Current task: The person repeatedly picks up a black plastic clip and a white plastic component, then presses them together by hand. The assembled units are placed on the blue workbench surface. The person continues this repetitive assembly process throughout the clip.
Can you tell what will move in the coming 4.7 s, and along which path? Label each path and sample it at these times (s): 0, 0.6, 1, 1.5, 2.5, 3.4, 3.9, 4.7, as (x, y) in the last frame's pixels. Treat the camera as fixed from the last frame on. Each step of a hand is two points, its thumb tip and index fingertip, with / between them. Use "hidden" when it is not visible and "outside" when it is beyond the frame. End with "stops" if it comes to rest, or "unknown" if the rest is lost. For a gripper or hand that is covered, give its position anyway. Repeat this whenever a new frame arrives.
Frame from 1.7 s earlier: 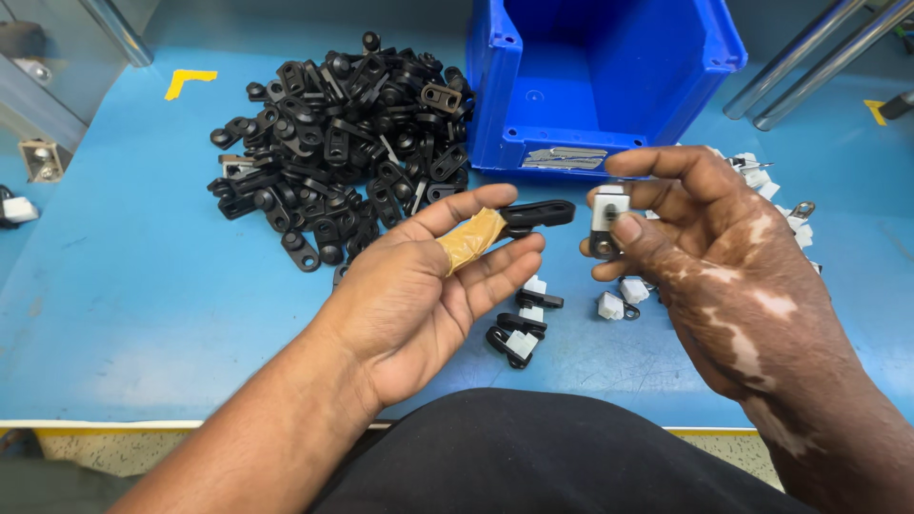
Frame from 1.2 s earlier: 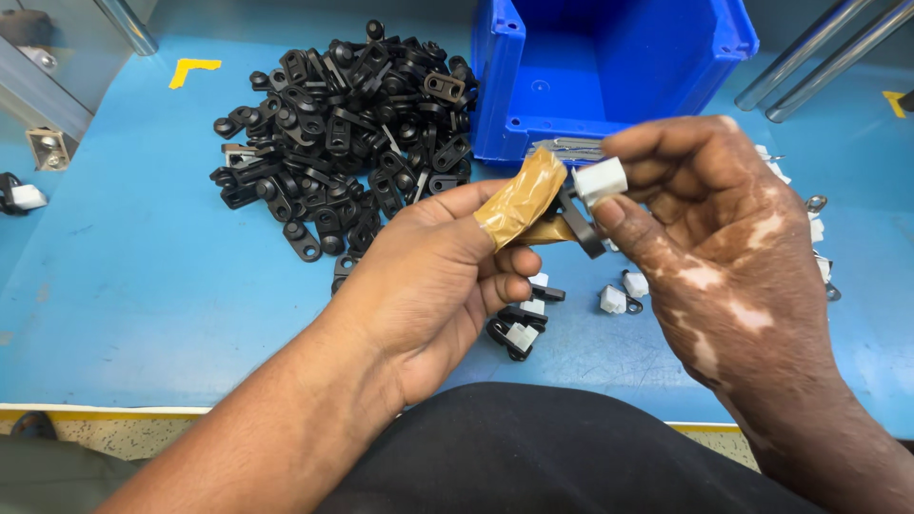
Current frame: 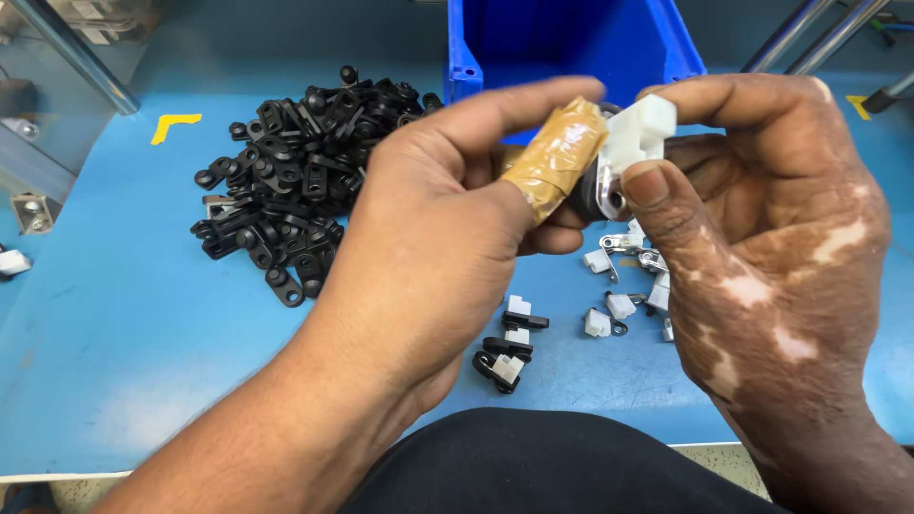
black plastic clip: (593, 178) (621, 194) (637, 200) (696, 179) hidden (560, 155) (625, 165) (532, 276)
white plastic component with metal bracket: (634, 140) (673, 156) (685, 156) (821, 139) (810, 186) (591, 182) (613, 212) (538, 274)
left hand: (561, 175)/(605, 97) (616, 166)/(648, 108) (613, 200)/(645, 103) (682, 148)/(667, 82) (650, 207)/(656, 156) (516, 179)/(517, 98) (566, 183)/(596, 122) (410, 326)/(426, 287)
right hand: (633, 179)/(679, 111) (642, 195)/(709, 111) (655, 197)/(726, 101) (761, 169)/(857, 95) (745, 179)/(801, 127) (568, 198)/(594, 155) (578, 240)/(644, 184) (584, 290)/(585, 255)

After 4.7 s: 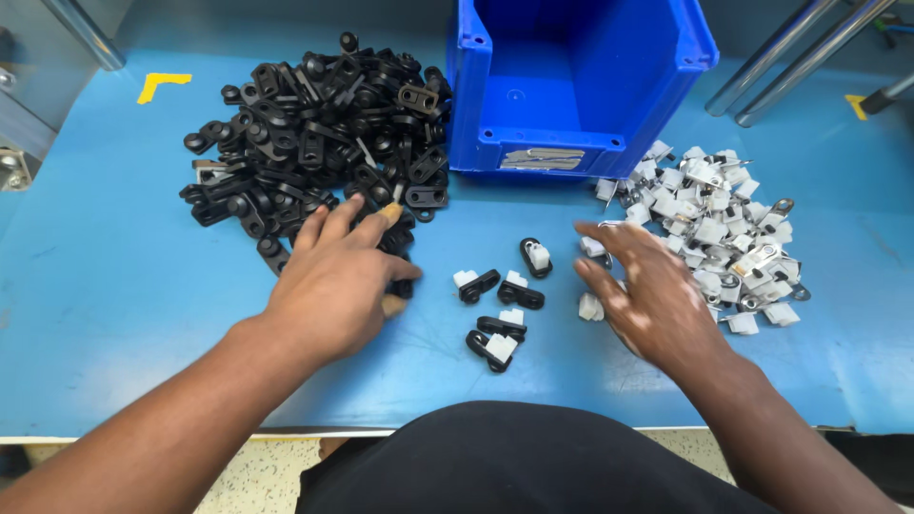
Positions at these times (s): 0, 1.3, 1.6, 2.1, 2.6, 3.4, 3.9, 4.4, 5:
black plastic clip: hidden (598, 218) (586, 170) (516, 159) (664, 185) (637, 195) (402, 165) hidden hidden
white plastic component with metal bracket: (591, 306) (632, 191) (625, 179) (539, 106) (720, 160) (716, 153) (462, 127) (630, 172) (840, 147)
left hand: (405, 302)/(423, 263) (549, 196)/(581, 192) (546, 165)/(579, 173) (486, 149)/(503, 69) (627, 169)/(652, 127) (608, 179)/(621, 155) (382, 148)/(418, 124) (540, 191)/(573, 151) (727, 113)/(720, 58)
right hand: (581, 273)/(582, 239) (633, 214)/(648, 174) (633, 201)/(639, 151) (548, 160)/(566, 81) (695, 183)/(745, 142) (656, 176)/(713, 134) (433, 163)/(455, 104) (584, 197)/(623, 148) (776, 145)/(808, 135)

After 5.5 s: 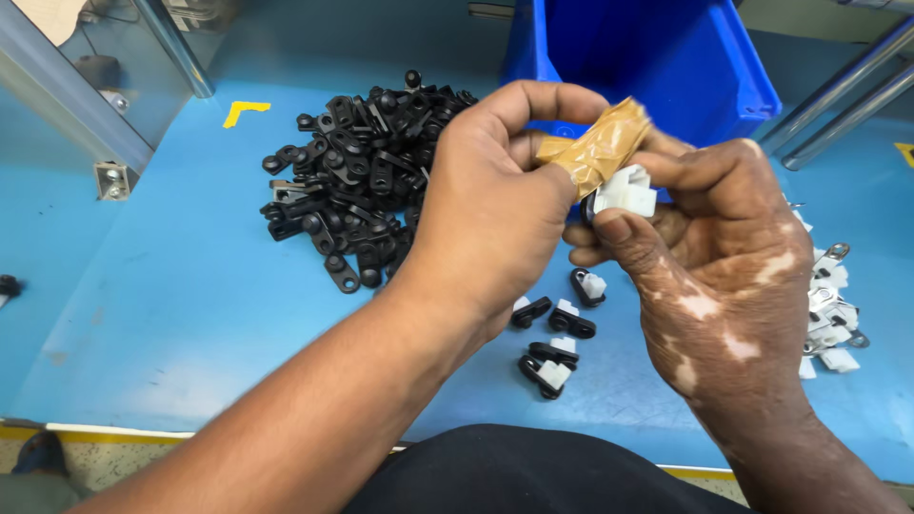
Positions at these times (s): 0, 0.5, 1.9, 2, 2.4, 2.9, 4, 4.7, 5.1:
black plastic clip: (593, 207) (601, 211) (602, 353) stops
white plastic component with metal bracket: (626, 194) (600, 219) (619, 363) stops
black plastic clip: hidden hidden hidden (463, 232) (610, 271) (650, 215) (648, 214) (702, 173) (619, 143)
white plastic component with metal bracket: hidden hidden (662, 320) (689, 303) (687, 246) (706, 225) (687, 157) (761, 110) (660, 92)
left hand: (596, 156)/(606, 90) (581, 192)/(596, 155) (438, 261)/(445, 230) (447, 251)/(452, 214) (547, 284)/(576, 234) (614, 209)/(650, 235) (611, 189)/(642, 126) (651, 141)/(679, 92) (516, 161)/(560, 142)
right hand: (600, 213)/(643, 173) (572, 260)/(646, 205) (656, 339)/(655, 318) (697, 285)/(671, 287) (685, 258)/(666, 231) (708, 248)/(717, 204) (683, 179)/(691, 141) (748, 159)/(749, 115) (662, 152)/(617, 124)

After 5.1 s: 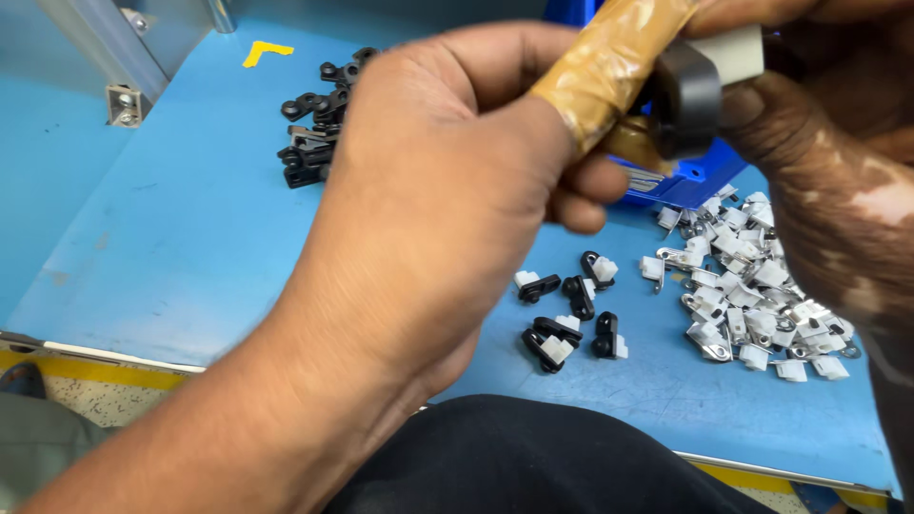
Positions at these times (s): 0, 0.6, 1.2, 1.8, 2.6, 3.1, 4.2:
black plastic clip: (685, 100) (681, 137) (779, 219) (731, 199) (676, 176) hidden (573, 338)
white plastic component with metal bracket: (731, 54) hidden hidden hidden (740, 185) (789, 144) (547, 354)
left hand: (590, 97)/(637, 83) (621, 165)/(657, 76) (864, 159)/(884, 104) (671, 155)/(688, 86) (632, 166)/(665, 98) (673, 171)/(674, 109) (504, 296)/(515, 277)
right hand: (724, 117)/(671, 92) (735, 180)/(780, 131) outside (772, 133)/(793, 136) (636, 236)/(749, 174) (670, 202)/(778, 143) (599, 278)/(616, 263)

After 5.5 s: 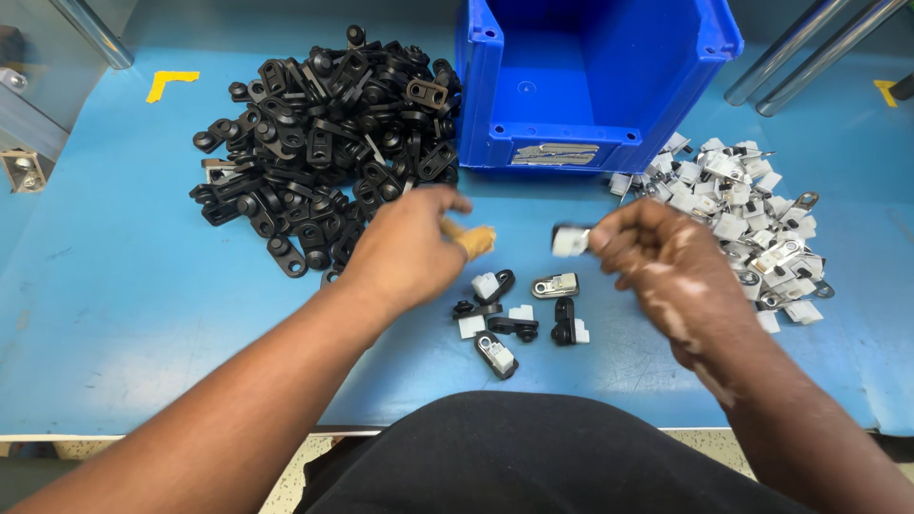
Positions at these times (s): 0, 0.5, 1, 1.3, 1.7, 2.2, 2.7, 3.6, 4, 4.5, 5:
white plastic component with metal bracket: (500, 357) (500, 357) (500, 357) (504, 344) (510, 327) stops
black plastic clip: hidden hidden hidden hidden hidden hidden hidden (517, 214) (515, 189) (553, 191) (560, 172)
white plastic component with metal bracket: (605, 242) (605, 242) (605, 242) (605, 242) (605, 242) (595, 244) (600, 231) (554, 211) (555, 195) (571, 130) (614, 140)
assembled black and white clip: (493, 286) (505, 257) (492, 270) (494, 259) (496, 253) (495, 258) (495, 258) hidden hidden hidden hidden
assembled black and white clip: (514, 323) (514, 323) (514, 323) (514, 323) (524, 303) (518, 306) (518, 306) hidden hidden hidden hidden
left hand: (494, 246)/(480, 210) (483, 275)/(486, 250) (487, 289)/(484, 259) (499, 351)/(465, 240) (506, 361)/(503, 246) (407, 257)/(371, 231) (372, 264)/(375, 238) (481, 210)/(527, 219) (476, 199)/(522, 200) (508, 178)/(521, 112) (537, 150)/(553, 89)
right hand: (582, 242)/(589, 248) (689, 176)/(751, 123) (825, 192)/(867, 175) (703, 217)/(748, 196) (543, 326)/(568, 266) (580, 255)/(585, 239) (594, 246)/(590, 223) (560, 237)/(557, 193) (561, 205)/(551, 163) (559, 168)/(584, 107) (582, 174)/(657, 120)

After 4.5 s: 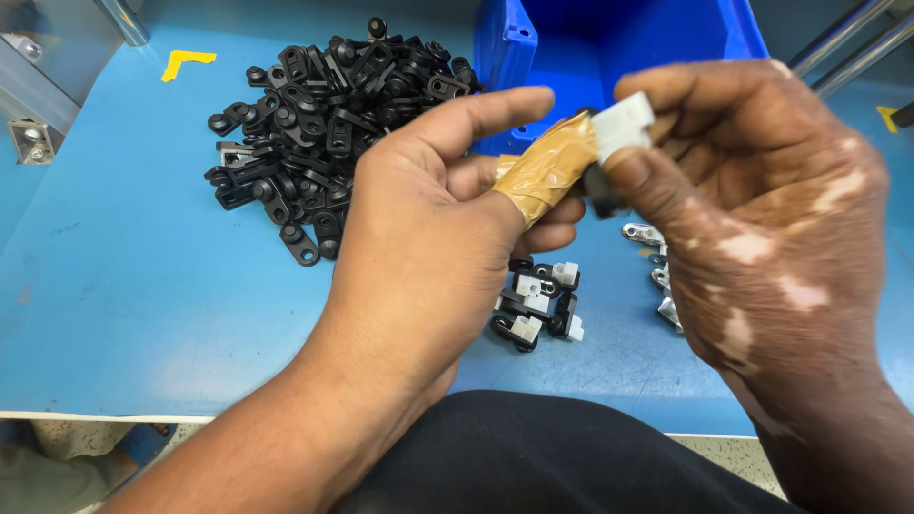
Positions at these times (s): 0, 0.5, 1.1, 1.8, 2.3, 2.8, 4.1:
white plastic component with metal bracket: (574, 328) (574, 328) (574, 328) (574, 328) (574, 328) (520, 317) hidden
white plastic component with metal bracket: (526, 328) (526, 328) (526, 328) (526, 328) (526, 328) (463, 313) hidden
black plastic clip: (600, 186) (616, 164) (680, 118) (708, 147) (607, 221) (531, 268) hidden
white plastic component with metal bracket: (623, 126) (680, 139) (788, 143) (725, 188) (627, 230) (505, 260) hidden
left hand: (557, 169)/(570, 105) (601, 140)/(620, 80) (642, 113)/(634, 43) (620, 182)/(660, 95) (582, 279)/(560, 196) (479, 357)/(460, 245) (145, 222)/(114, 202)
right hand: (612, 162)/(639, 103) (643, 167)/(717, 118) (714, 120)/(720, 116) (658, 219)/(757, 170) (601, 252)/(623, 222) (508, 273)/(500, 253) (694, 299)/(754, 276)

